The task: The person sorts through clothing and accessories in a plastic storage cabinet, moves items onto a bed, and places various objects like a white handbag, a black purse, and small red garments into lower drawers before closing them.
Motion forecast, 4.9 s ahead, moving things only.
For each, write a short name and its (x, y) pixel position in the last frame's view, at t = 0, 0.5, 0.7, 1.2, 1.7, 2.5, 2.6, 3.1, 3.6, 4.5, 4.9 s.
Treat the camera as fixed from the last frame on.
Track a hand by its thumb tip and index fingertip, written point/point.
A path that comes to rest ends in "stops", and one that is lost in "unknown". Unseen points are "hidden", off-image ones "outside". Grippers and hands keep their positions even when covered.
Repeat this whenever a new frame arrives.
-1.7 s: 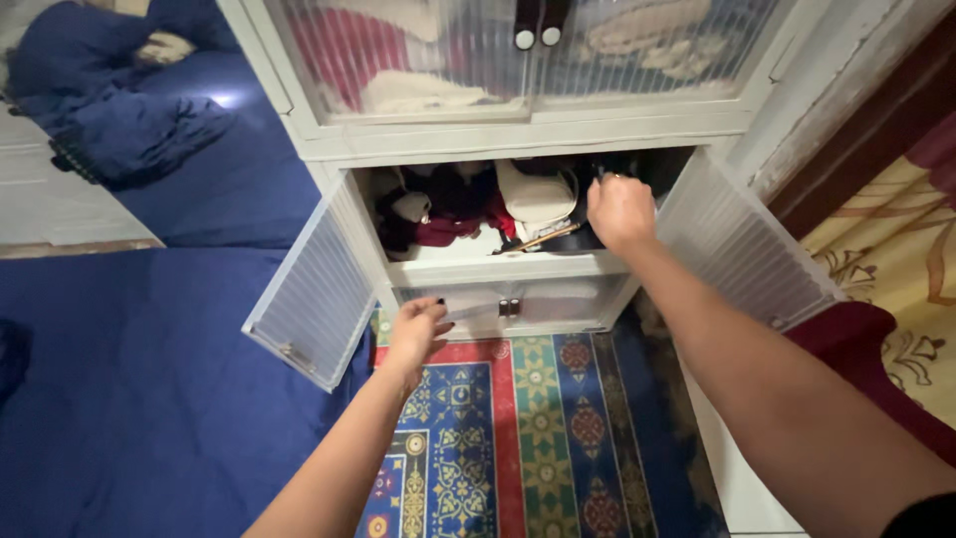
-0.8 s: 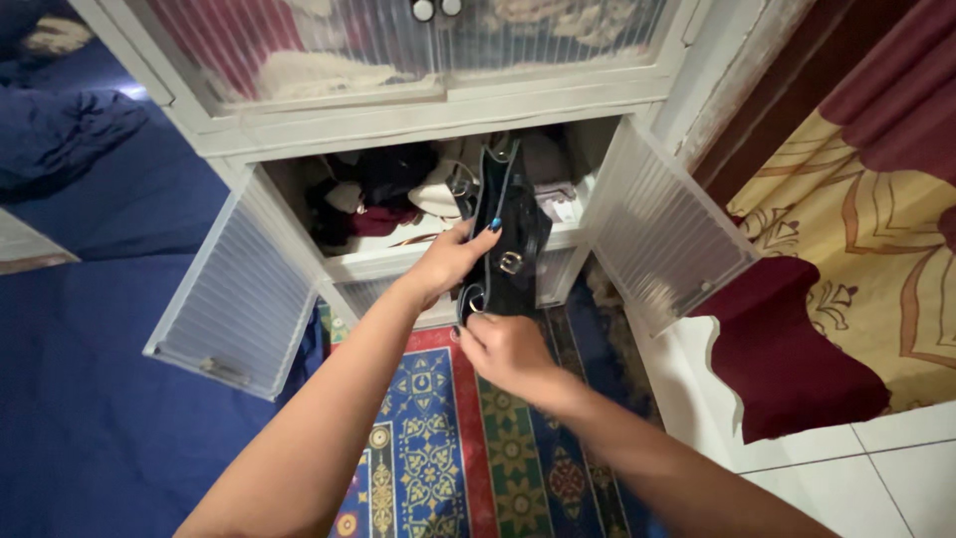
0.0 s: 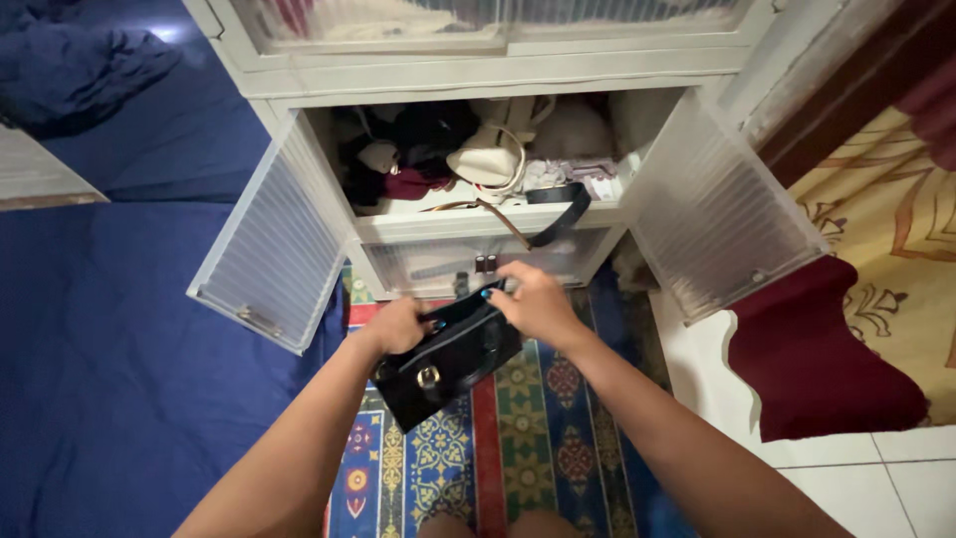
black handbag: (445, 359) (436, 389) stops
white barrel handbag: (490, 154) (490, 154) (490, 154) (490, 154) (490, 154) (484, 154) (482, 149) (479, 156) (480, 182) (388, 289) (417, 311)
black bra: (433, 134) (433, 134) (420, 146) (442, 201) (522, 252) (581, 121) stops
pale lilac garment: (575, 149) (575, 149) (575, 149) (575, 149) (575, 149) (575, 149) (575, 149) (575, 149) (575, 149) (520, 163) (542, 160)
left hand: (432, 328)/(434, 315) (405, 292)/(402, 272) (404, 298)/(406, 278) (414, 225)/(397, 222) (471, 285)/(467, 287) (375, 277)/(376, 274) (369, 278)/(370, 281) (428, 232)/(437, 249) (440, 219)/(462, 230) (327, 302)/(354, 301) (363, 296)/(394, 306)
right hand: (491, 297)/(498, 278) (433, 143)/(455, 149) (426, 144)/(443, 147) (487, 217)/(480, 202) (548, 254)/(546, 231) (486, 156)/(495, 165) (496, 153)/(501, 157) (538, 202)/(514, 166) (518, 296)/(483, 287) (545, 167)/(546, 159) (577, 176)/(591, 159)

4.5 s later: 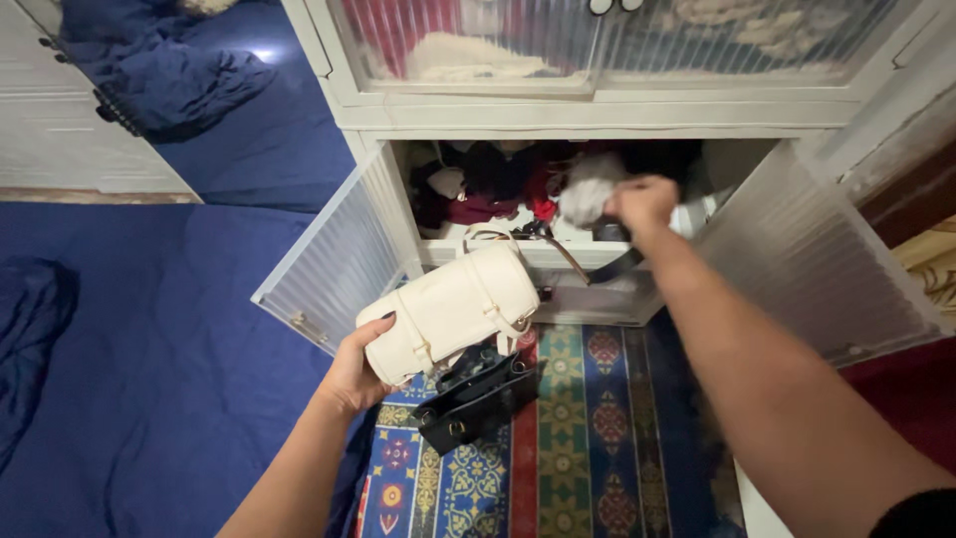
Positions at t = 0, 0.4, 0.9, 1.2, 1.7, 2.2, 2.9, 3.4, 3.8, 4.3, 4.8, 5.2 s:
white barrel handbag: (448, 311) (475, 337) (478, 345) (476, 347) (480, 342) (485, 340) (484, 343) (483, 352) (412, 400) (282, 453) (359, 464) (359, 464)
wide black belt: (615, 247) (615, 247) (615, 247) (615, 247) (615, 247) (615, 247) (628, 267) (639, 261) (547, 312) outside outside outside
thin gold belt with bow buckle: (556, 247) (556, 247) (556, 247) (534, 229) (543, 227) (534, 221) (568, 241) (567, 246) (501, 264) (435, 337) (463, 334) (477, 386)
pale lilac garment: (593, 191) (613, 193) stops
left hand: (389, 317)/(414, 317) (423, 314)/(451, 327) (428, 314)/(456, 335) (430, 316)/(458, 338) (434, 312)/(460, 332) (438, 310)/(464, 331) (429, 318)/(457, 330) (417, 343)/(448, 351) (353, 390)/(396, 393) (280, 436)/(324, 423) (454, 355)/(479, 367) (417, 295)/(440, 280)
right hand: (619, 196)/(620, 189) (654, 210)/(672, 193) (558, 269)/(533, 240) (554, 229)/(545, 222) (611, 167)/(612, 151) (557, 213)/(562, 212) (604, 236)/(657, 229) (596, 235)/(629, 226) (576, 238)/(571, 248) (500, 355)/(461, 373) (442, 481)/(422, 517) (540, 457)/(534, 477)

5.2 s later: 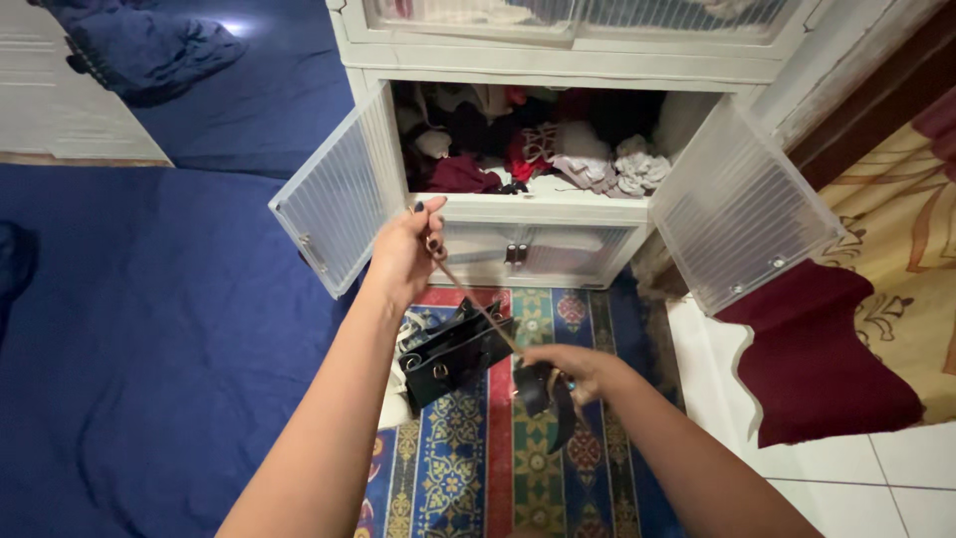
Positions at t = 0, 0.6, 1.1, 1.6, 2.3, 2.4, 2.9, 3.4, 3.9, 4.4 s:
wide black belt: (539, 390) (591, 348) (612, 215) (613, 203) (634, 212) (641, 211) (529, 272) (512, 261) (509, 240) (531, 233)
thin gold belt with bow buckle: (472, 299) (484, 273) (492, 274) (546, 324) (516, 275) (508, 280) (517, 352) (490, 325) (488, 304) (490, 319)
left hand: (422, 213)/(441, 202) (447, 180)/(453, 157) (486, 204)/(498, 154) (592, 265)/(573, 268) (502, 262)/(493, 256) (497, 258)/(488, 256) (529, 218)/(545, 264) (519, 217)/(515, 239) (494, 194)/(506, 217) (497, 187)/(519, 227)
right hand: (527, 362)/(521, 379) (592, 318)/(578, 334) (630, 203)/(594, 209) (634, 195)/(597, 200) (644, 207)/(663, 203) (656, 209)/(666, 203) (548, 249)/(536, 217) (543, 230)/(533, 222) (503, 260)/(519, 208) (551, 272)/(547, 220)

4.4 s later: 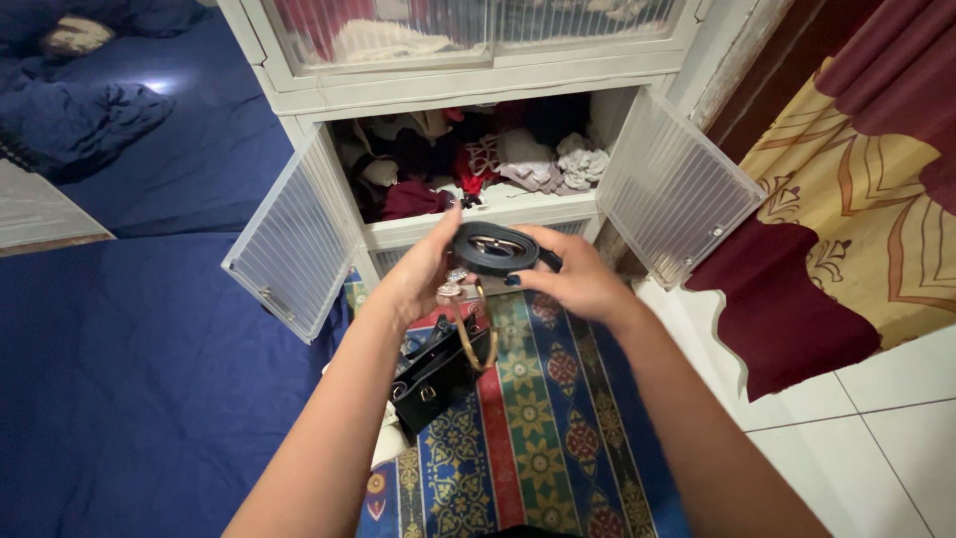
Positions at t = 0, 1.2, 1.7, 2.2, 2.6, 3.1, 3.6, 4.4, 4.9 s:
wide black belt: (494, 248) (495, 242) (490, 245) (493, 228) (520, 221) (476, 231) (430, 214) (444, 232) (457, 236)
thin gold belt with bow buckle: (472, 336) (479, 319) (475, 334) (489, 344) (498, 283) (480, 321) (491, 292) (477, 289) (491, 240)
left hand: (455, 210)/(483, 244) (458, 215)/(473, 245) (465, 222)/(475, 253) (469, 228)/(483, 227) (459, 216)/(510, 198) (493, 215)/(503, 219) (421, 180)/(448, 193) (463, 204)/(474, 218) (489, 270)/(463, 261)
right hand: (520, 280)/(508, 233) (520, 254)/(515, 235) (511, 247)/(507, 233) (505, 225)/(517, 209) (492, 228)/(532, 204) (473, 277)/(507, 213) (503, 253)/(499, 238) (502, 271)/(496, 271) (507, 217)/(493, 224)

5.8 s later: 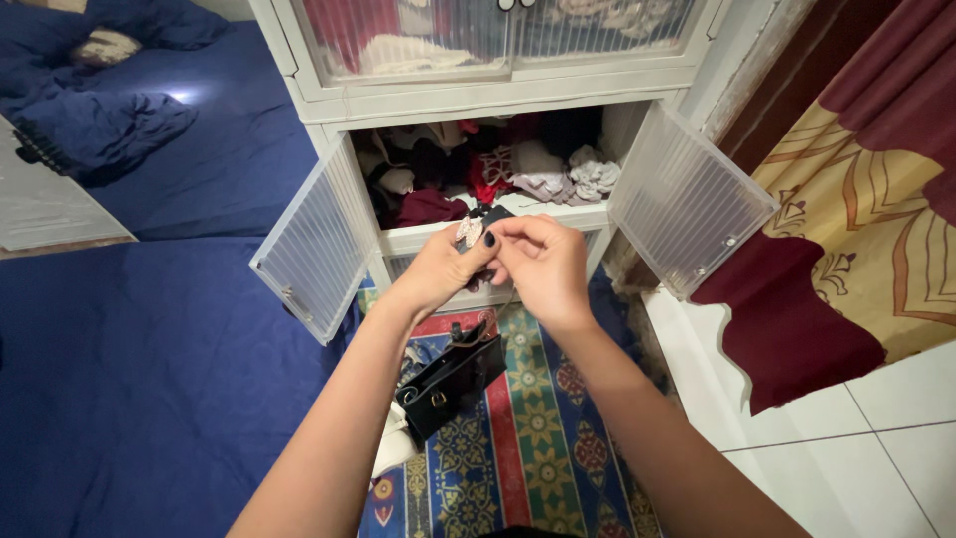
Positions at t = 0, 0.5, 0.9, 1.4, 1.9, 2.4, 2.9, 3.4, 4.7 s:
wide black belt: (485, 229) (459, 207) (499, 274) (483, 254) (479, 235) (487, 213) (501, 202) (496, 201) (488, 246)
thin gold belt with bow buckle: (472, 236) (474, 237) (487, 262) (477, 250) (488, 244) (490, 228) (480, 221) (484, 235) (484, 244)
left hand: (497, 234)/(498, 248) (439, 189)/(473, 207) (496, 279)/(497, 279) (488, 272)/(472, 249) (461, 205)/(489, 224) (480, 202)/(489, 226) (482, 198)/(490, 236) (477, 199)/(488, 224) (495, 268)/(484, 224)
right hand: (494, 239)/(490, 234) (503, 275)/(496, 264) (516, 254)/(506, 248) (502, 244)/(501, 244) (505, 257)/(500, 204) (492, 250)/(485, 253) (501, 233)/(487, 254) (497, 244)/(476, 261) (520, 244)/(523, 235)

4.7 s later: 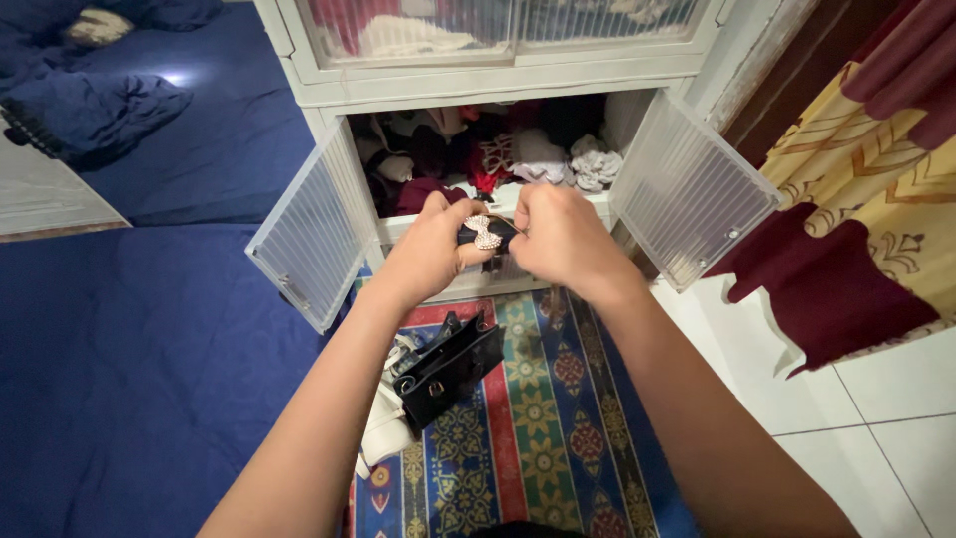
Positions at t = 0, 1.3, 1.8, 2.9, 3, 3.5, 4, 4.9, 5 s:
wide black belt: (487, 235) (492, 195) (483, 197) (474, 214) (471, 205) (453, 171) (480, 235) (454, 207) (442, 205)
thin gold belt with bow buckle: (482, 233) (468, 200) (471, 223) (463, 211) (454, 204) (457, 200) (458, 240) (439, 211) (434, 206)
left hand: (494, 257)/(483, 212) (480, 204)/(470, 188) (449, 188)/(468, 209) (480, 211)/(468, 219) (471, 200)/(459, 204) (424, 170)/(443, 188) (454, 213)/(476, 213) (454, 224)/(445, 186) (445, 212)/(436, 179)
right hand: (520, 232)/(522, 223) (494, 230)/(492, 212) (497, 254)/(494, 256) (500, 218)/(499, 212) (492, 227)/(492, 219) (496, 242)/(476, 247) (517, 218)/(508, 208) (474, 239)/(476, 214) (476, 234)/(472, 220)

